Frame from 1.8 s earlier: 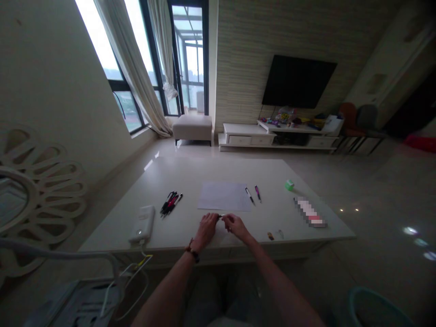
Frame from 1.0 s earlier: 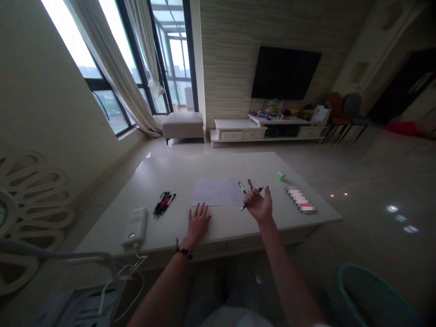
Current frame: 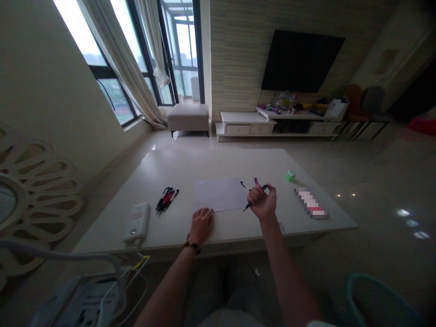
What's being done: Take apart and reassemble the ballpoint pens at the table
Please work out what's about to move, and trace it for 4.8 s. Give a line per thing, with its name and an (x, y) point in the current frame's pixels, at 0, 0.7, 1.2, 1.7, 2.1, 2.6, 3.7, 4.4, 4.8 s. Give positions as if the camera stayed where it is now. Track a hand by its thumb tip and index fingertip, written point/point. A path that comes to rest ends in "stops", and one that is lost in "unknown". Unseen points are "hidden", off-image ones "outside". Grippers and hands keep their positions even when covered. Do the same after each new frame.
blue ballpoint pen: (256, 197) (241, 176) (239, 176) (239, 176) (251, 175) (252, 185) stops
black and white ballpoint pen: hidden hidden hidden hidden hidden hidden (215, 201) (223, 220) (222, 217)
black pen grip section: hidden hidden hidden hidden hidden hidden (215, 212) (227, 218) (226, 216)
left hand: (212, 218)/(215, 211) (213, 217)/(216, 208) (213, 217)/(216, 208) (212, 217)/(215, 208) (212, 218)/(215, 208) (211, 217)/(214, 208) (213, 215)/(215, 219) (222, 224)/(222, 225) (220, 222)/(222, 221)
right hand: (265, 185)/(260, 194) (233, 174)/(232, 178) (234, 178)/(232, 180) (233, 178)/(231, 181) (248, 179)/(251, 171) (253, 189)/(255, 188) (223, 214)/(218, 215) (229, 215)/(230, 224) (229, 208)/(229, 220)

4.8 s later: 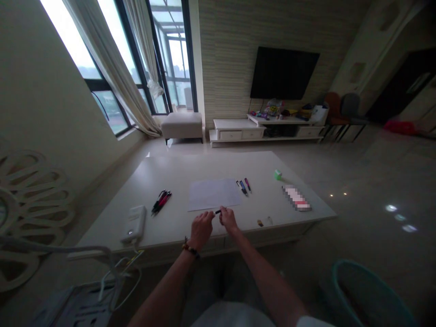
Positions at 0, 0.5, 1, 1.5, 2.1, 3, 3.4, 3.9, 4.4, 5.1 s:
black pen grip section: (218, 212) (220, 209) (218, 205) (218, 213) (216, 214) (215, 213) (225, 207) (235, 203) (228, 209) (227, 209)
left hand: (213, 218)/(215, 217) (214, 214)/(218, 214) (214, 207)/(216, 213) (211, 217)/(213, 217) (210, 218)/(212, 217) (209, 217)/(212, 216) (207, 219)/(213, 213) stops
right hand: (221, 204)/(221, 216) (222, 203)/(223, 214) (220, 200)/(221, 210) (218, 211)/(220, 215) (216, 212)/(217, 213) (216, 209)/(219, 211) (224, 205)/(226, 206) (235, 203)/(236, 203) (229, 206)/(229, 205) (229, 213)/(228, 213)

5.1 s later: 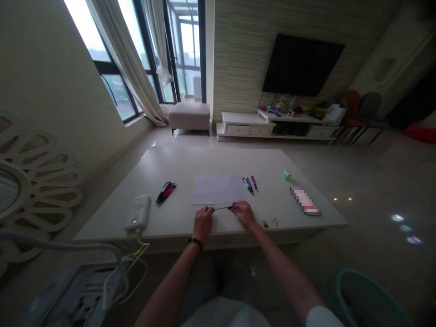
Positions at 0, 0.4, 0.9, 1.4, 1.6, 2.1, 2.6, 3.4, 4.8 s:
thin pen ink refill: (221, 208) (220, 209) (222, 213) (229, 212) (228, 211) (227, 211) (225, 209) (220, 211) (218, 208)
left hand: (210, 215)/(215, 213) (210, 214)/(214, 213) (215, 215)/(217, 214) (219, 216)/(221, 210) (201, 214)/(202, 208) (212, 217)/(215, 209) (210, 211)/(213, 207) (215, 214)/(218, 211) (212, 214)/(215, 211)
right hand: (234, 210)/(233, 210) (230, 205)/(229, 204) (228, 215)/(228, 215) (242, 208)/(240, 208) (259, 211)/(258, 211) (237, 214)/(239, 210) (229, 209)/(229, 210) (222, 210)/(222, 211) (232, 205)/(231, 204)

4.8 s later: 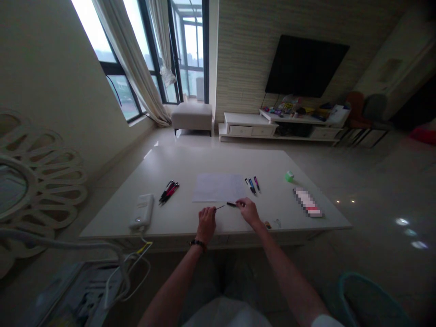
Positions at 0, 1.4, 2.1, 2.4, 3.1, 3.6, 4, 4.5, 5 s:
black pen grip section: (232, 204) (229, 196) (229, 196) (229, 196) (232, 205) (227, 207) (228, 207) (222, 213) (222, 213)
right hand: (234, 205)/(233, 204) (228, 208)/(226, 208) (226, 213)/(224, 210) (226, 212)/(223, 202) (235, 205)/(236, 204) (231, 207)/(231, 206) (232, 208)/(232, 207) (223, 209)/(225, 216) (226, 209)/(228, 218)

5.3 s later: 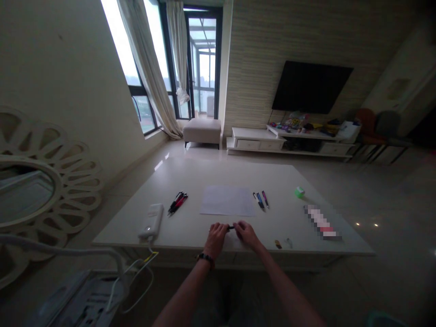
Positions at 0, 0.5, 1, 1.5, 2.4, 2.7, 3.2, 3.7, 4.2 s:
black and white ballpoint pen: (228, 227) (228, 228) (230, 229) (231, 230) (237, 222) (266, 214) (272, 214) (266, 199) (250, 189)
black pen grip section: (231, 227) (232, 228) (233, 229) (234, 231) (228, 213) (255, 216) (262, 219) (258, 205) (243, 190)
left hand: (229, 232)/(231, 230) (231, 234)/(232, 231) (230, 234)/(232, 230) (230, 234)/(233, 231) (236, 217)/(238, 218) (245, 226)/(246, 224) (220, 227)/(222, 221) (214, 222)/(216, 213) (213, 220)/(216, 211)
right hand: (235, 224)/(238, 233) (235, 226)/(238, 236) (236, 226)/(239, 237) (236, 231)/(240, 239) (240, 237)/(242, 222) (269, 212)/(265, 211) (286, 203)/(282, 213) (273, 188)/(267, 195) (244, 186)/(242, 189)

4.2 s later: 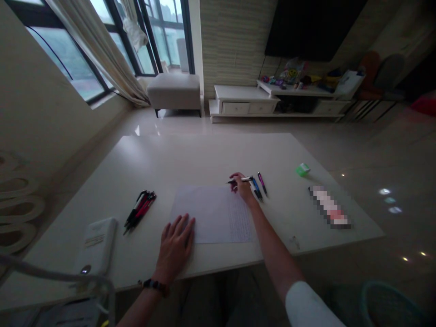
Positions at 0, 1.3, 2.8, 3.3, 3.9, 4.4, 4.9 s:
black and white ballpoint pen: (242, 180) hidden (270, 192) stops
black pen grip section: (232, 183) hidden (271, 199) stops
red ballpoint pen with black grip: (142, 211) (142, 211) hidden (184, 225) (222, 248) (226, 254) (219, 246)

